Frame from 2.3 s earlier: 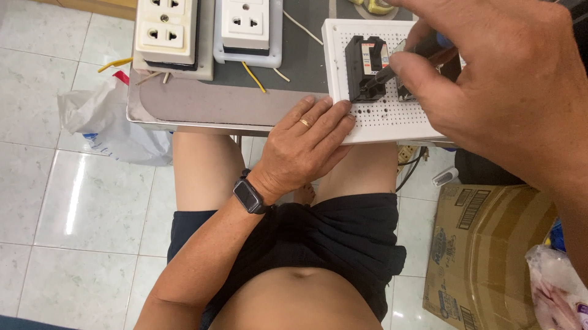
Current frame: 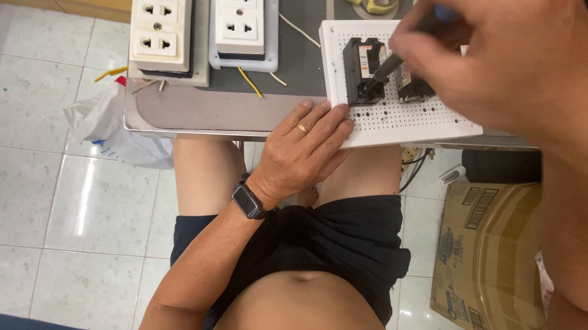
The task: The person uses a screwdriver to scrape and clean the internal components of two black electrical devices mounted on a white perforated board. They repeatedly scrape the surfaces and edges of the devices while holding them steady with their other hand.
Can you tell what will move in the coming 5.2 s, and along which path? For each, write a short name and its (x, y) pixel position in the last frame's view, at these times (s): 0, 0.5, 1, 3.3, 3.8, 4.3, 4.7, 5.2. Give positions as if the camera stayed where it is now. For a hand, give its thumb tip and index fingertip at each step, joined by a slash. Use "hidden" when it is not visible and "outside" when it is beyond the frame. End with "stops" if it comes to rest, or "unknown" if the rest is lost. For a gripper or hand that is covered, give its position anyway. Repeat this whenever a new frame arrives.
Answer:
black screwdriver with blue cap: (409, 48) (412, 51) (415, 54) (397, 55) (406, 57) (415, 58) (408, 60) (418, 55)

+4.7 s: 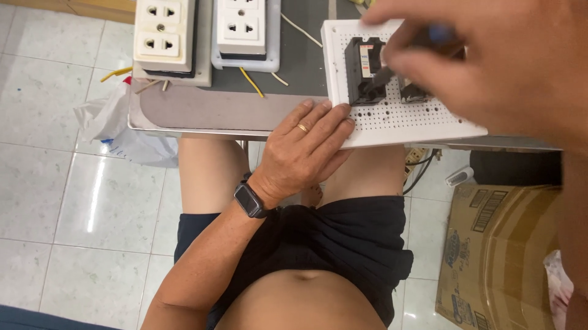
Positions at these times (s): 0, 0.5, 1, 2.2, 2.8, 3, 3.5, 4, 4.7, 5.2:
black screwdriver with blue cap: (407, 60) (418, 54) (414, 49) (412, 61) (418, 56) (407, 59) (418, 59) (405, 60) stops
right hand: (395, 48)/(379, 21) (396, 32)/(446, 32) (424, 43)/(424, 38) (399, 49)/(385, 17) (399, 44)/outside (399, 51)/(381, 16) (395, 46)/(453, 40) (403, 64)/(383, 20) (382, 40)/(371, 8) (396, 61)/(366, 7)

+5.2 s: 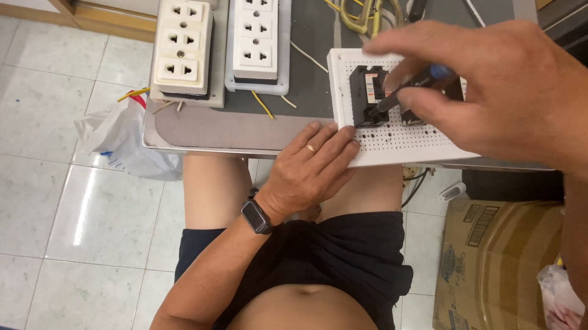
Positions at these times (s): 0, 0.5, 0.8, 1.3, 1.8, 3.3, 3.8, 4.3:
black screwdriver with blue cap: (406, 92) (408, 86) (406, 94) (419, 94) (403, 89) (418, 73) (415, 65) (456, 91)
left hand: (357, 166)/(356, 146) (360, 165)/(357, 146) (359, 164)/(357, 146) (361, 164)/(357, 145) (362, 164)/(357, 146) (368, 160)/(362, 140) (367, 155)/(362, 132) (363, 147)/(361, 127)
right hand: (401, 92)/(375, 45) (404, 81)/(383, 27) (400, 106)/(368, 49) (395, 65)/(414, 53) (406, 71)/(395, 49) (406, 82)/(395, 27) (387, 46)/(416, 36) (440, 88)/(454, 70)

